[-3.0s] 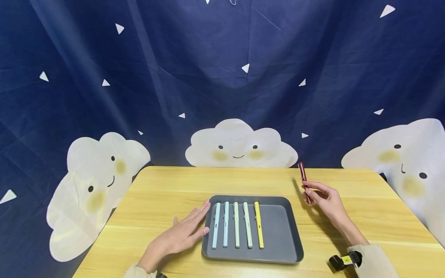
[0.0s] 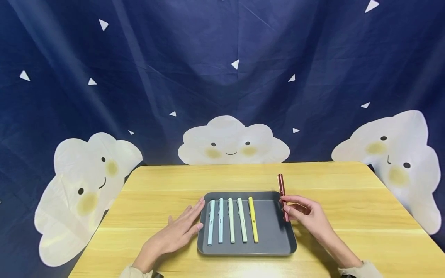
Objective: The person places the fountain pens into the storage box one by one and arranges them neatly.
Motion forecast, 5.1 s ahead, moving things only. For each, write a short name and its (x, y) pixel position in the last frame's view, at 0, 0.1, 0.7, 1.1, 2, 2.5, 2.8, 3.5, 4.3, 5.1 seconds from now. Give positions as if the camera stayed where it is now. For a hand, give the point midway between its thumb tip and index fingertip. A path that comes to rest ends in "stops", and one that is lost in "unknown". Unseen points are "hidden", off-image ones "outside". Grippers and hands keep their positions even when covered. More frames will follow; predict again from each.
dark red fountain pen: (284, 198) (283, 198) (277, 203) (273, 205) (263, 216) (261, 218) stops
right hand: (283, 205) (282, 206) (275, 210) (271, 212) (260, 222) (258, 226) (259, 225) (259, 226) (261, 224) (271, 210)

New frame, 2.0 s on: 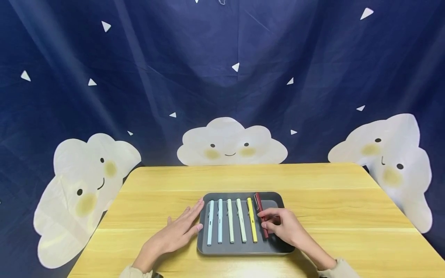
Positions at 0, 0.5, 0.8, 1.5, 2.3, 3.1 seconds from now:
right hand: (260, 222) (257, 226) (258, 225) (258, 226) (260, 224) (270, 210)

